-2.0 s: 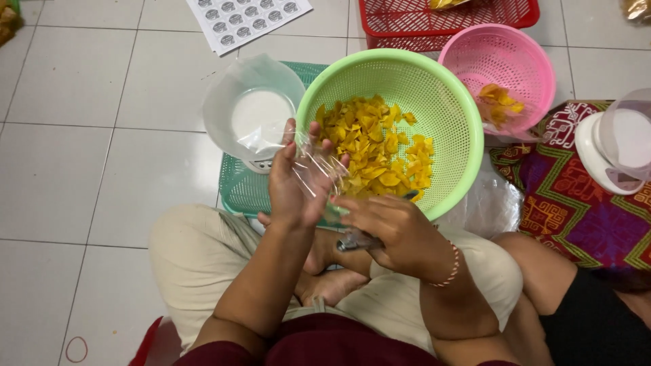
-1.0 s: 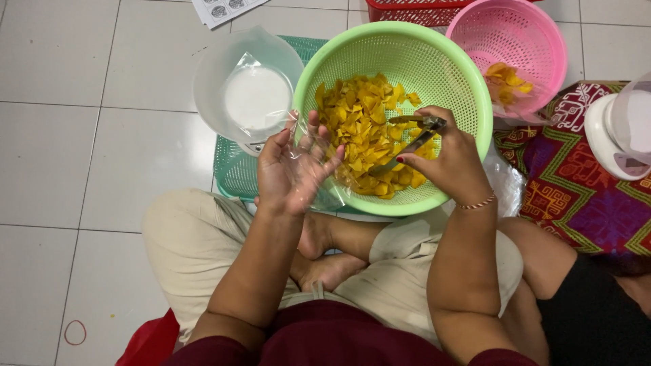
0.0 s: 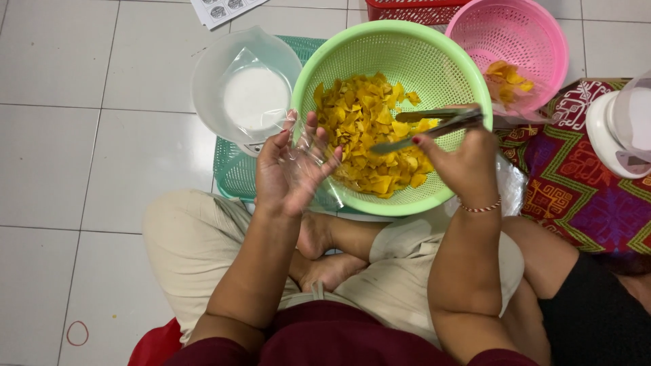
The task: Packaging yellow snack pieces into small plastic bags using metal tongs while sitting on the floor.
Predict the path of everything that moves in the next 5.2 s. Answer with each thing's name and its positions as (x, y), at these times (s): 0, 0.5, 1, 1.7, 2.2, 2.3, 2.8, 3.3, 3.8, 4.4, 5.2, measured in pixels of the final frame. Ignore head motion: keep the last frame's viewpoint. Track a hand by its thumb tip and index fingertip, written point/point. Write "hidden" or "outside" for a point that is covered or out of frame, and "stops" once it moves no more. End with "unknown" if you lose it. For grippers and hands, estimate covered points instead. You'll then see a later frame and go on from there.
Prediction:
metal tongs: (429, 126) (431, 121) (460, 111) (446, 115) (467, 115) (456, 116) (433, 119) (543, 166) (477, 160) (425, 174) (406, 135)
small clear plastic bag: (308, 167) (307, 167) (309, 167) (310, 165) (312, 165) (313, 165) (311, 166) (331, 112) (331, 110) (329, 104) (315, 154)
clump of yellow snack pieces: hidden hidden hidden hidden hidden hidden hidden (412, 138) (362, 141) (355, 123) (292, 124)
left hand: (286, 134)/(296, 119) (286, 134)/(295, 111) (286, 133)/(294, 110) (288, 131)/(296, 107) (291, 133)/(299, 112) (291, 133)/(298, 111) (289, 133)/(298, 110) (342, 125)/(367, 116) (336, 116)/(357, 102) (346, 117)/(349, 110) (287, 127)/(294, 109)
right hand: (417, 134)/(440, 113) (415, 131)/(434, 119) (446, 119)/(478, 99) (432, 126)/(455, 109) (452, 126)/(483, 106) (444, 125)/(475, 102) (420, 127)/(439, 118) (535, 179)/(580, 157) (460, 174)/(501, 151) (406, 183)/(428, 172) (395, 154)/(400, 122)

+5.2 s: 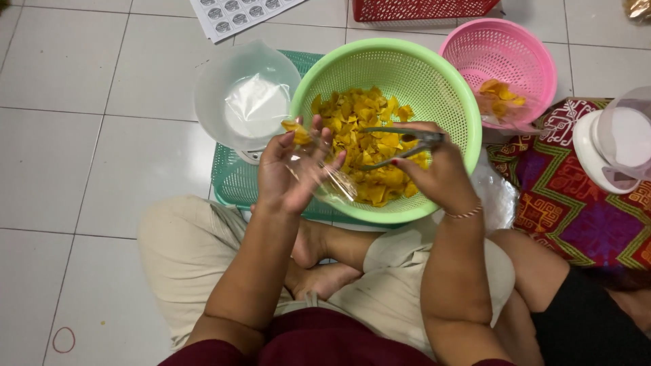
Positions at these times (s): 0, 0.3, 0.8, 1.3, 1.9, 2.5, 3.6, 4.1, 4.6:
metal tongs: (405, 143) (390, 144) (486, 153) (436, 173) (385, 185) (446, 132) (475, 136) (459, 172) (441, 198)
small clear plastic bag: (317, 161) (313, 161) (322, 162) (316, 150) (328, 154) (313, 160) (324, 163) (332, 146) (331, 145)
clump of yellow snack pieces: (296, 131) (290, 132) (304, 136) (312, 141) (316, 136) (286, 131) (300, 134) hidden hidden
clump of yellow snack pieces: hidden (349, 158) (380, 145) (335, 172) (328, 149) (300, 144) (312, 148) hidden hidden
clump of yellow snack pieces: hidden hidden hidden hidden hidden hidden (382, 135) (347, 162) (349, 171)
left hand: (291, 133)/(298, 117) (285, 134)/(292, 117) (300, 140)/(304, 126) (299, 137)/(312, 128) (317, 144)/(324, 130) (291, 139)/(293, 123) (306, 144)/(308, 132) (320, 136)/(345, 122) (316, 135)/(331, 122)
right hand: (394, 162)/(400, 131) (383, 156)/(388, 135) (475, 164)/(509, 139) (431, 190)/(450, 163) (369, 198)/(389, 183) (433, 142)/(458, 137) (478, 141)/(491, 132) (467, 187)/(488, 162) (423, 218)/(457, 182)

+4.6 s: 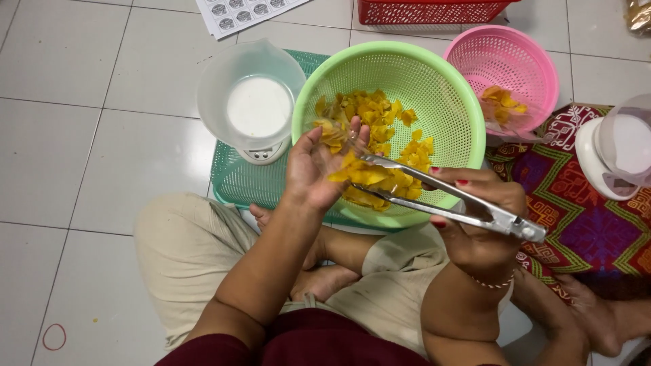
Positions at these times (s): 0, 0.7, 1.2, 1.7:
metal tongs: (448, 199) (431, 201) (397, 193) (463, 248)
clump of yellow snack pieces: (355, 171) (342, 156) (332, 131) (323, 127)
left hand: (320, 133)/(335, 121) (319, 131)/(338, 124) (342, 139)/(362, 131) (333, 135)/(357, 123)
right hand: (429, 219)/(464, 184) (414, 224)/(439, 199) (384, 202)/(396, 189) (440, 257)/(473, 235)

